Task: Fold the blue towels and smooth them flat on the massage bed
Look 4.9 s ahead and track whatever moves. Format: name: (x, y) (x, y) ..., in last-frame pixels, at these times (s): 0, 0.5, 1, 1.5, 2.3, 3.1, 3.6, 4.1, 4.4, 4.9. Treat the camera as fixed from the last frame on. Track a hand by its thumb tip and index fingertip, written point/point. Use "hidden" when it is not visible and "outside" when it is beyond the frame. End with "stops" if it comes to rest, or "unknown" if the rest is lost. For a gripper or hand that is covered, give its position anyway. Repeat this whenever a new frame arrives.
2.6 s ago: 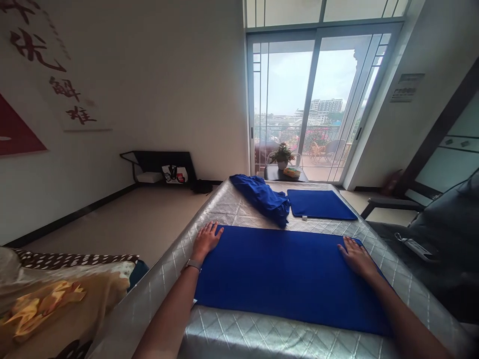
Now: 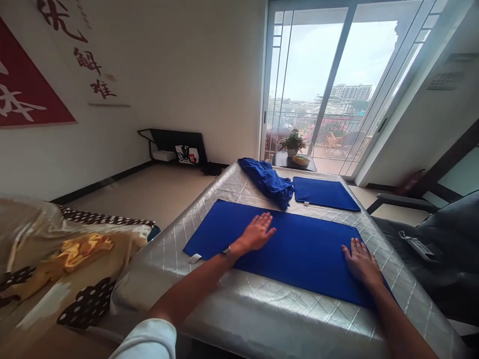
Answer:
blue towel with white tag: (281, 247) (281, 247) (281, 247) (281, 247) (281, 247) (282, 245) (276, 243) (253, 237) (239, 241) (238, 241)
left hand: (271, 229)/(270, 217) (223, 231)/(217, 219) (217, 232)/(211, 220) (216, 233)/(210, 220) (351, 306)/(349, 286) (413, 331)/(402, 327) (367, 288)/(365, 288) (236, 251)/(241, 247) (186, 250)/(190, 251) (184, 247)/(187, 248)
right hand: (345, 248)/(354, 240) (345, 248)/(353, 240) (281, 250)/(288, 235) (346, 275)/(348, 260) (355, 229)/(352, 228) (355, 229)/(354, 230) (350, 223)/(356, 230) (270, 188)/(274, 195) (223, 188)/(227, 194) (218, 202)/(218, 201)

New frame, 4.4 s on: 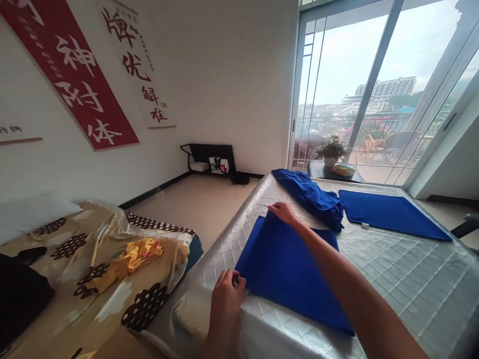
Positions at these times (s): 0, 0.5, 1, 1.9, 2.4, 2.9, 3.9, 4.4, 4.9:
blue towel with white tag: (288, 267) (284, 266) (293, 266) (421, 288) outside outside (359, 302) outside (437, 321)
left hand: (238, 277)/(241, 278) (236, 272)/(238, 273) (238, 272)/(239, 276) (326, 230)/(303, 219) outside/(440, 314) outside (283, 299)/(283, 293) (293, 289)/(290, 274) (322, 206)/(309, 203)
right hand: (268, 206)/(271, 211) (260, 219)/(259, 217) (279, 208)/(276, 207) outside unknown

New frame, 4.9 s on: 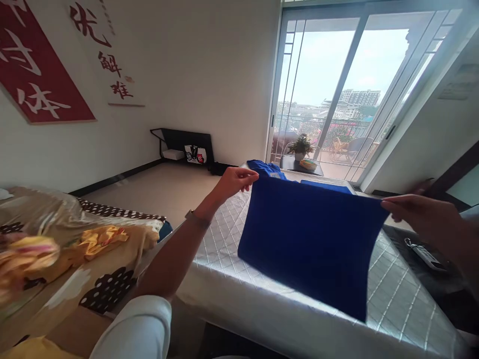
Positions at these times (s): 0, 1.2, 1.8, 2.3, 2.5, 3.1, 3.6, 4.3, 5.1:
blue towel with white tag: (311, 237) (290, 242) stops
left hand: (262, 177)/(258, 179) (246, 250)/(246, 250) (245, 254)/(245, 255) (298, 257)/(297, 248) (317, 263)/(314, 247) (264, 261)/(259, 239) (278, 256)/(270, 234) (273, 235)/(265, 223) (276, 226)/(266, 216)
right hand: (384, 203)/(395, 202) (338, 292)/(333, 289) (309, 262)/(314, 250) (312, 265)/(317, 252) (314, 266)/(317, 253) (312, 266)/(316, 253) (311, 242)/(316, 233) (312, 242)/(317, 233) (309, 229)/(314, 221)

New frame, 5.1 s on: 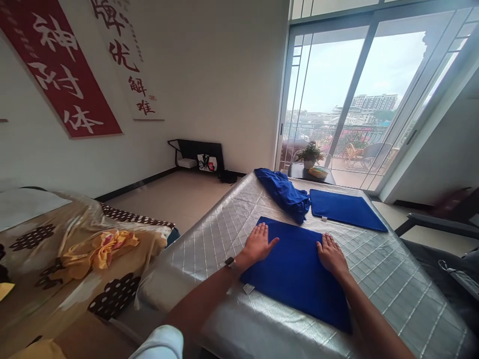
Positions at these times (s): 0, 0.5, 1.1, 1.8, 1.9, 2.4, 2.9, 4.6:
blue towel with white tag: (296, 266) (296, 266) (296, 266) (296, 266) (296, 266) (296, 266) (288, 262) (318, 336)
left hand: (281, 240)/(270, 228) (292, 235)/(287, 225) (269, 227)/(263, 218) (307, 240)/(303, 230) (322, 245)/(317, 234) (269, 224)/(266, 218) (261, 218)/(262, 218) (231, 218)/(227, 212)
right hand: (319, 244)/(324, 235) (318, 243)/(324, 235) (319, 244)/(324, 235) (319, 245)/(323, 235) (320, 245)/(322, 236) (320, 244)/(323, 235) (331, 234)/(334, 238) (441, 291)/(436, 287)

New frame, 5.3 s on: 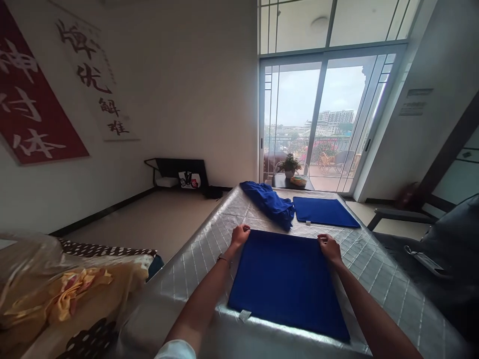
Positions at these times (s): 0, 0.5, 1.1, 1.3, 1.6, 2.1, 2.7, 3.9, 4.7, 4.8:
blue towel with white tag: (287, 279) (286, 270) stops
left hand: (250, 231)/(251, 229) (251, 231)/(255, 229) (311, 249)/(309, 240) (303, 247)/(298, 238) (267, 239)/(263, 231) (265, 238)/(257, 230) (289, 246)/(281, 236) (271, 246)/(260, 235) (262, 274)/(256, 255) (259, 277)/(252, 257)
right hand: (319, 237)/(317, 237) (317, 237)/(315, 237) (309, 249)/(309, 239) (308, 247)/(310, 238) (308, 246)/(311, 238) (308, 249)/(311, 240) (307, 250)/(310, 241) (310, 267)/(313, 254) stops

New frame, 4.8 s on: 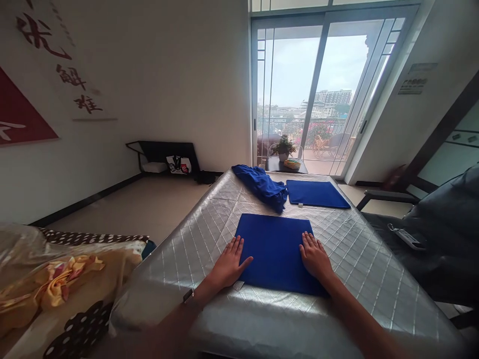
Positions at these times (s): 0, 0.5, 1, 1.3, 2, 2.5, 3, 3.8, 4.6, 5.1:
left hand: (250, 258)/(243, 240) (290, 269)/(285, 247) (269, 268)/(265, 246) (251, 267)/(243, 244) (261, 258)/(253, 239) (297, 261)/(294, 241) (251, 249)/(245, 233) (257, 242)/(248, 228) (267, 223)/(259, 216) (256, 221)/(247, 214)
right hand: (301, 246)/(303, 234) (302, 273)/(306, 257) (301, 273)/(306, 257) (302, 274)/(307, 259) (298, 255)/(304, 242) (300, 256)/(303, 243) (299, 250)/(304, 239) (297, 229)/(301, 221) stops

